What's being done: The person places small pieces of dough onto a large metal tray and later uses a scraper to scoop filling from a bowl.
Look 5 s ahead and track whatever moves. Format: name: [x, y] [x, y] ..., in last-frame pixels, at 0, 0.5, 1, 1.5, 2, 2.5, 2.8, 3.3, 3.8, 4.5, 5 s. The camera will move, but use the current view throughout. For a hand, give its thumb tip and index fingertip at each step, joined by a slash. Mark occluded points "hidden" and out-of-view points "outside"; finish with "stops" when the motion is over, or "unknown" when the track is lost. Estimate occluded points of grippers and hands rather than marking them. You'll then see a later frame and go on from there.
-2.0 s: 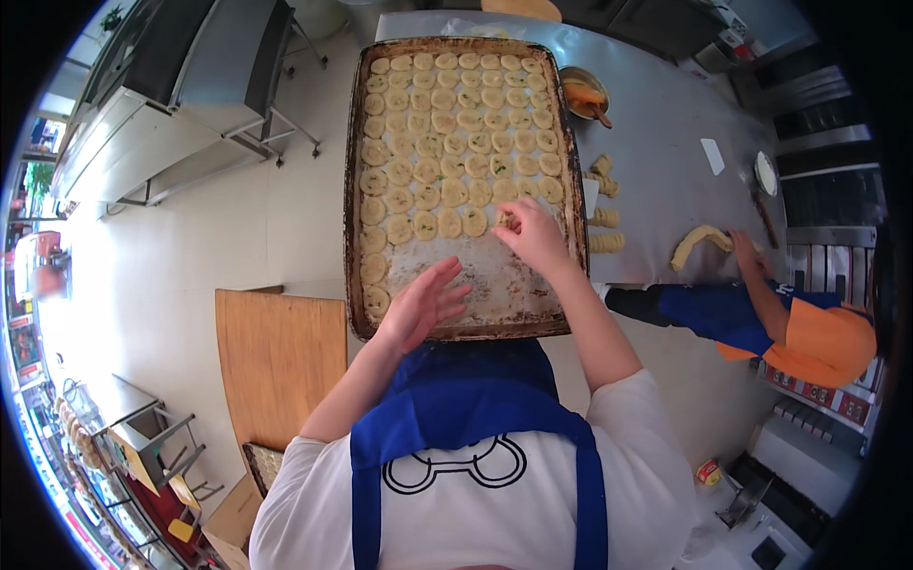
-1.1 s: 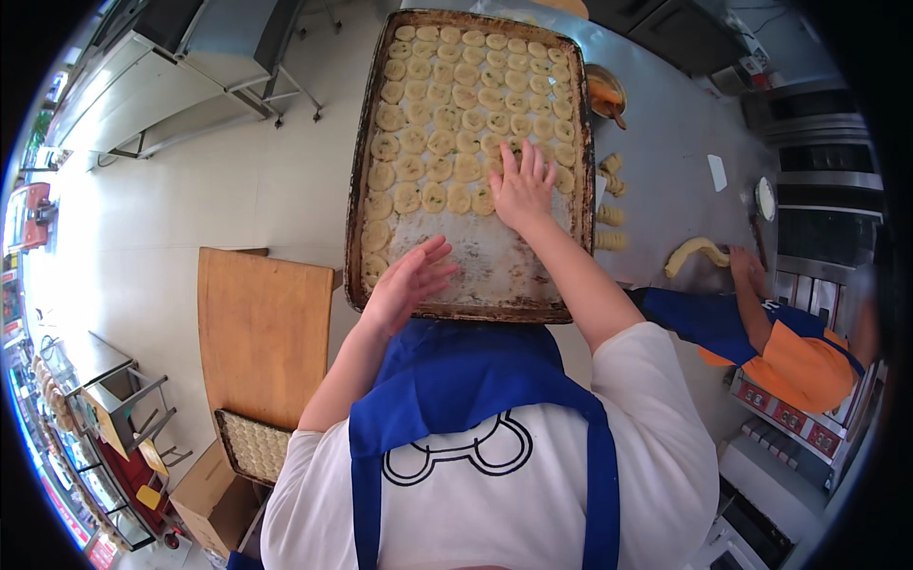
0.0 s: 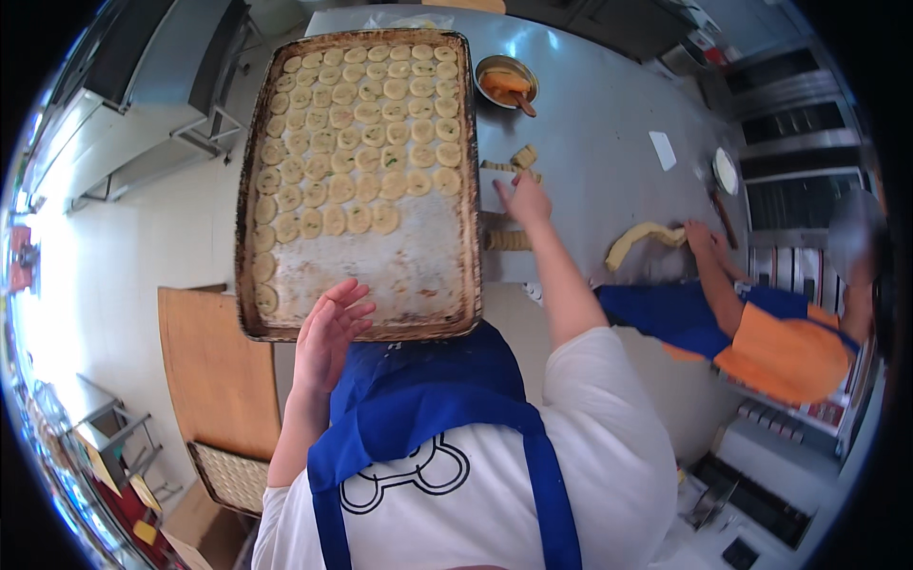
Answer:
white plastic dough scraper: [496, 191] [504, 191] [552, 241] [584, 202] [557, 126] [515, 97] [513, 94] [522, 84] [504, 82] [500, 81] [512, 88]
left hand: [328, 300]/[354, 281] [516, 267]/[501, 249] [541, 267]/[535, 263] [528, 142]/[529, 151] [507, 113]/[511, 128] stops
right hand: [499, 181]/[518, 179] [519, 199]/[517, 196] [566, 235]/[554, 232] [592, 204]/[588, 198] [571, 140]/[568, 127] [533, 106]/[531, 102] [526, 104]/[527, 99] [531, 98]/[527, 91] [515, 97]/[513, 92] [519, 92]/[516, 87] [527, 102]/[530, 99]

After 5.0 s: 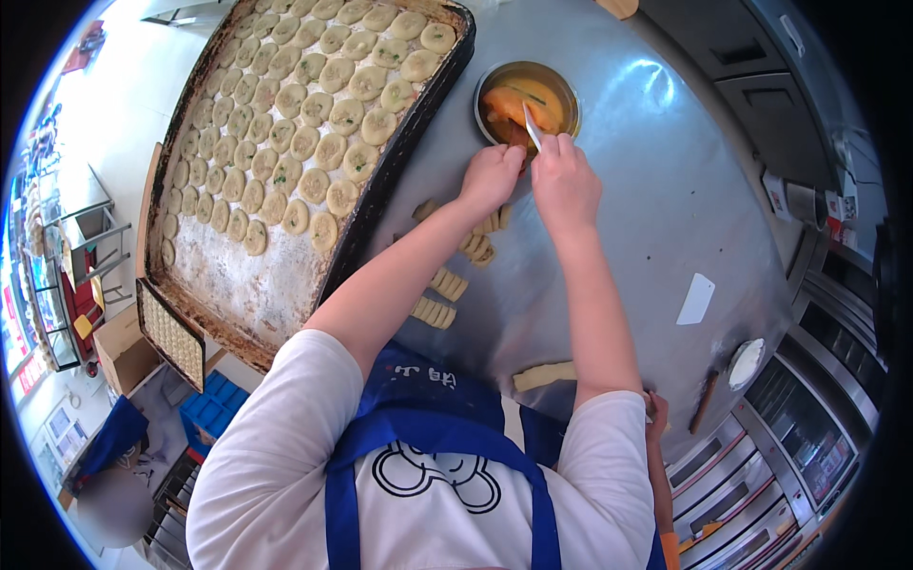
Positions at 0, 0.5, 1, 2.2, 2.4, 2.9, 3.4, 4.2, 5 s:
white plastic dough scraper: [532, 125] [532, 118] [514, 137] [514, 109] [524, 108] [530, 108] [515, 94] [518, 115] [511, 89]
left hand: [517, 149]/[517, 169] [513, 145]/[505, 167] [518, 152]/[514, 165] [513, 139]/[496, 155] [512, 140]/[497, 157] [508, 153]/[493, 163] [512, 146]/[492, 153] [509, 151]/[508, 172] [513, 143]/[491, 154]
right hand: [543, 154]/[548, 153] [549, 143]/[553, 142] [542, 163]/[540, 151] [533, 135]/[533, 127] [537, 131]/[540, 122] [555, 129]/[555, 122] [539, 118]/[544, 115] [544, 131]/[547, 127] [525, 108]/[533, 109]

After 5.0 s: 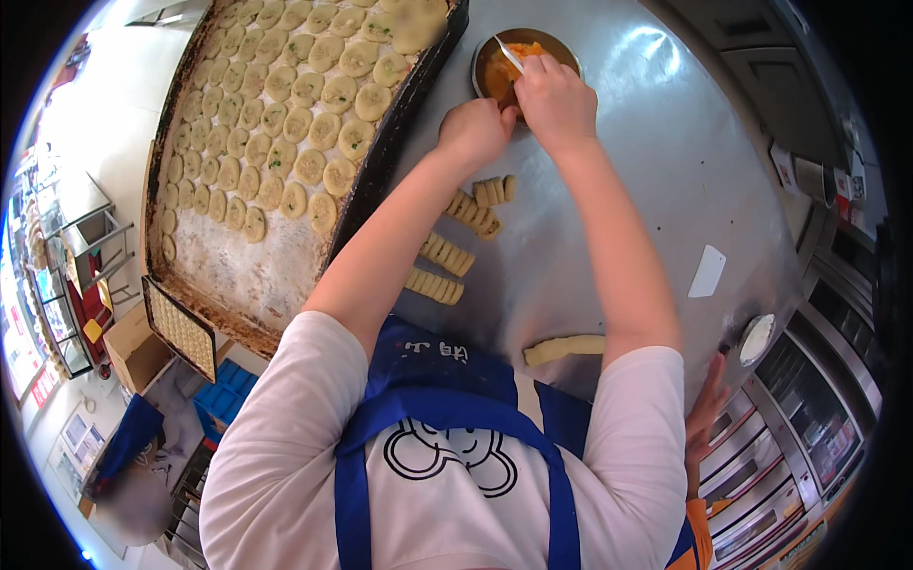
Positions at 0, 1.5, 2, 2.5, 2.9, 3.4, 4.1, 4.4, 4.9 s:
white plastic dough scraper: [511, 57] [526, 83] [558, 93] [515, 96] [505, 81] [537, 59] [527, 94] [519, 86] [530, 65]
left hand: [515, 112]/[493, 125] [513, 106]/[506, 129] [511, 116]/[504, 137] [502, 110]/[496, 128] [504, 110]/[495, 130] [510, 124]/[505, 148] [517, 119]/[514, 141] [511, 116]/[508, 141] [507, 111]/[504, 134]
right hand: [527, 76]/[534, 77] [539, 110]/[544, 106] [570, 87]/[569, 98] [538, 125]/[540, 125] [533, 107]/[532, 103] [557, 80]/[558, 77] [546, 129]/[548, 126] [537, 120]/[540, 112] [549, 97]/[550, 96]

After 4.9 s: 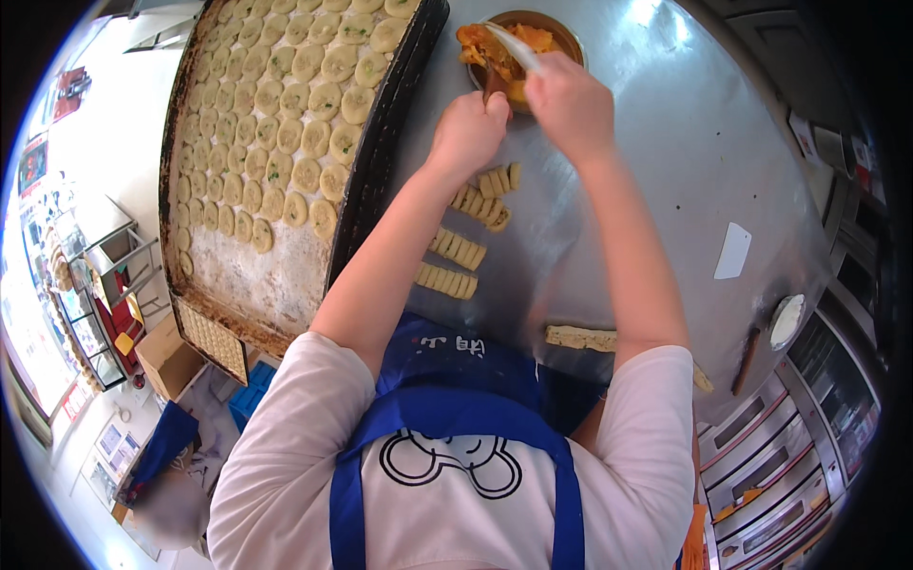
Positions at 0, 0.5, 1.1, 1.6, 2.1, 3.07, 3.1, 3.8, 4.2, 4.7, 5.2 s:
white plastic dough scraper: [515, 47] [520, 82] [527, 58] [509, 93] [521, 60] [520, 60] [518, 56] [546, 52] [555, 67] [520, 95] [518, 78]
wooden-handled pastry brush: [495, 78] [497, 86] [503, 91] [508, 66] [521, 96] [504, 83] [504, 82] [505, 80] [515, 87] [507, 95] [504, 85]
left hand: [498, 98]/[500, 121] [504, 103]/[510, 124] [505, 109]/[510, 135] [506, 109]/[508, 136] [515, 116]/[511, 138] [501, 109]/[482, 125] [500, 108]/[481, 122] [499, 115]/[480, 112] [513, 88]/[533, 101] [527, 110]/[537, 120] [522, 110]/[529, 116]
right hand: [540, 78]/[542, 77] [549, 114]/[545, 98] [553, 86]/[551, 77] [545, 119]/[538, 104] [549, 88]/[545, 77] [554, 86]/[555, 88] [553, 83]/[553, 85] [560, 73]/[567, 72] [573, 93]/[578, 90] [557, 121]/[553, 114] [551, 101]/[551, 96]

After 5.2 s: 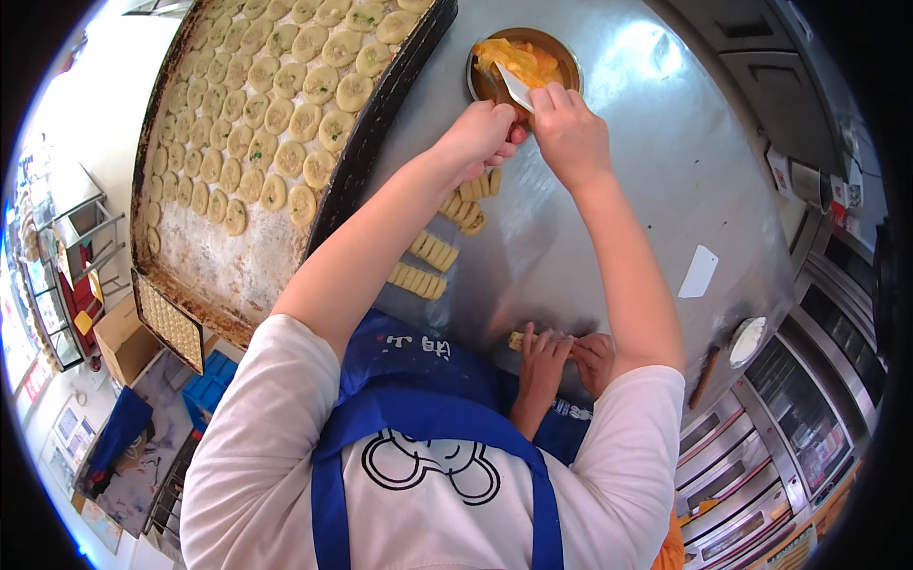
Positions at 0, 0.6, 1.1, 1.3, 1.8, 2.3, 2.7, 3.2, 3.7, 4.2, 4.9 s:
white plastic dough scraper: [515, 87] [514, 87] [528, 85] [547, 85] [516, 88] [536, 71] [527, 97] [516, 71] [510, 67] [517, 71] [514, 90]
wooden-handled pastry brush: [501, 91] [500, 98] [501, 100] [500, 104] [511, 112] [499, 106] [497, 114] [489, 102] [494, 102] stops
left hand: [514, 118]/[521, 125] [507, 123]/[516, 130] [504, 126]/[510, 134] [502, 126]/[507, 136] [512, 137]/[512, 155] [506, 138]/[512, 148] [505, 144]/[511, 152] [496, 129]/[501, 137] [496, 130]/[503, 142] [501, 134]/[508, 145] [505, 132]/[510, 139]
right hand: [544, 113]/[544, 108] [543, 111]/[544, 109] [551, 104]/[553, 104] [564, 100]/[564, 98] [542, 117]/[542, 110] [551, 105]/[559, 101] [551, 123]/[549, 113] [532, 93]/[538, 90] [527, 89]/[531, 89] [542, 99]/[544, 98] [537, 118]/[535, 107]

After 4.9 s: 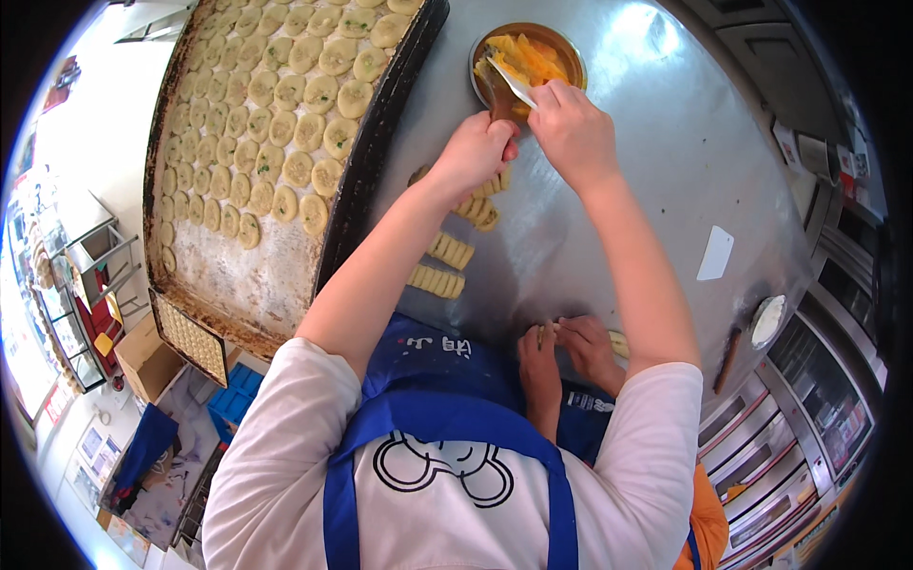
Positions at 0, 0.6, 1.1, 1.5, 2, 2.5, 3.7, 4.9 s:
white plastic dough scraper: [514, 84] [502, 77] [520, 63] [506, 110] [523, 90] [513, 81] [554, 80] [536, 96]
wooden-handled pastry brush: [501, 100] [496, 99] [503, 100] [489, 81] [500, 102] [490, 97] [521, 114] [515, 115]
left hand: [508, 126]/[514, 133] [507, 121]/[510, 132] [509, 125]/[515, 133] [499, 119]/[507, 125] [510, 135]/[517, 140] [497, 123]/[503, 131] [527, 136]/[536, 141] [520, 142]/[531, 149]
right hand: [539, 110]/[536, 99] [528, 103]/[530, 98] [531, 91]/[540, 93] [535, 132]/[543, 132] [551, 115]/[550, 106] [548, 101]/[549, 100] [571, 109]/[571, 102] [562, 125]/[566, 123]

